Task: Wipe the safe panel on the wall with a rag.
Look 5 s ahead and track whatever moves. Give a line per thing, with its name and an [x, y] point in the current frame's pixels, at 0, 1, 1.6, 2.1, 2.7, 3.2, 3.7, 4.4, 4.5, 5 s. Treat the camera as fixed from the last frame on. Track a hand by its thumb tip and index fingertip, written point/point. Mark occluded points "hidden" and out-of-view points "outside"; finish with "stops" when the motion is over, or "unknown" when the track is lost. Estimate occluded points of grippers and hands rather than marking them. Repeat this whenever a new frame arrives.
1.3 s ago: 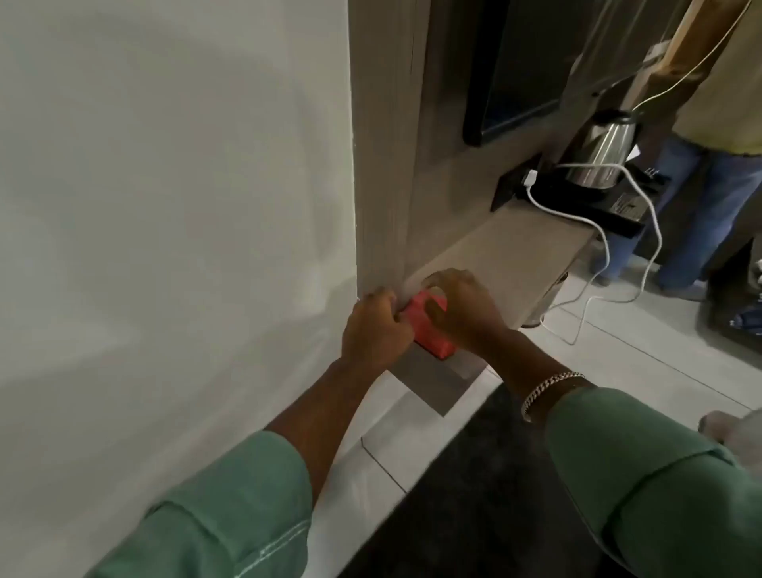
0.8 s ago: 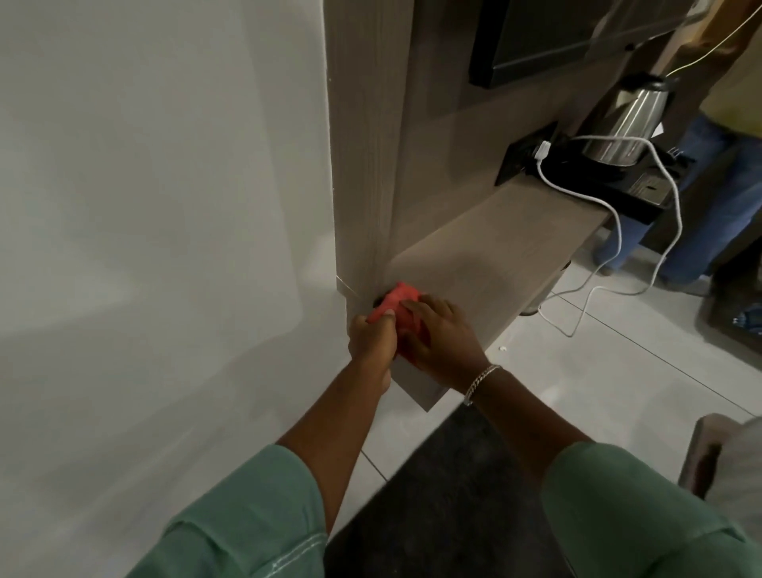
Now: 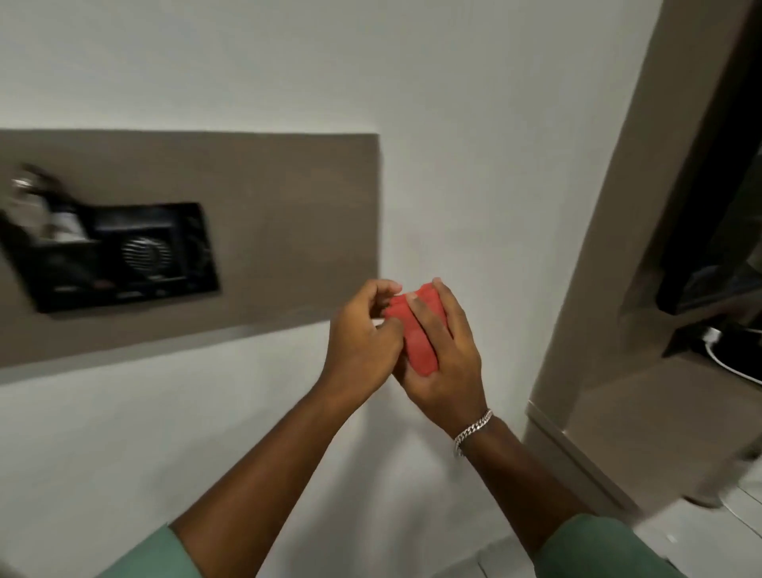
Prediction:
red folded rag: [417, 327] [146, 231] [159, 238] [182, 253] [165, 251] [168, 242] [169, 246] [193, 243] [91, 245] [82, 266]
left hand: [387, 308]/[398, 284] outside outside outside outside outside stops
right hand: [384, 345]/[403, 288] [115, 236]/[137, 184] [121, 246]/[135, 198] [153, 259]/[170, 213] [130, 265]/[139, 215] [132, 253]/[146, 205] [132, 243]/[154, 197] [165, 242]/[175, 203] [62, 248]/[76, 203] [41, 284]/[72, 231]

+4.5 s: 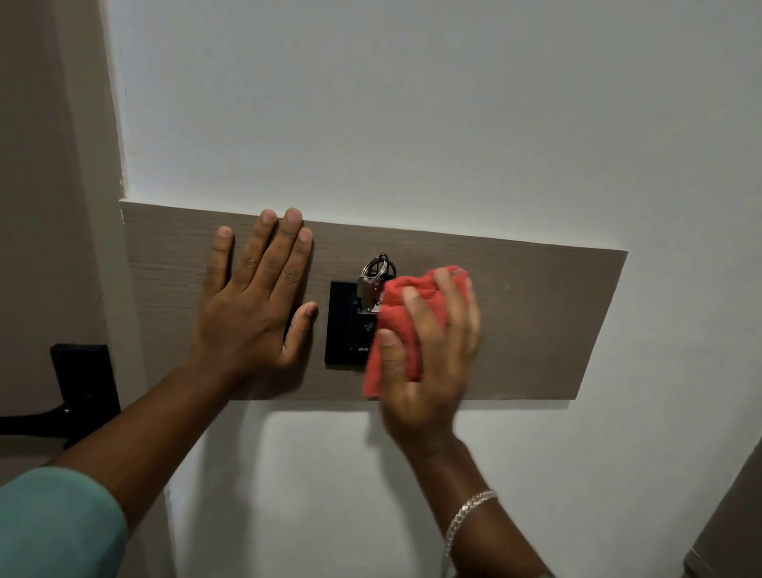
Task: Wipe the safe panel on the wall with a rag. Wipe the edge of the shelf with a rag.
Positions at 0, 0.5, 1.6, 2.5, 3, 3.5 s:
red folded rag: [414, 324] [382, 334] [405, 343] [697, 477] outside outside
left hand: [310, 294]/[298, 224] [309, 293]/[296, 224] [363, 349]/[347, 298] [697, 479]/[691, 462] outside [752, 555]/[733, 532]
right hand: [393, 323]/[410, 288] [352, 344]/[379, 303] [372, 361]/[400, 311] [700, 507]/[700, 484] outside outside

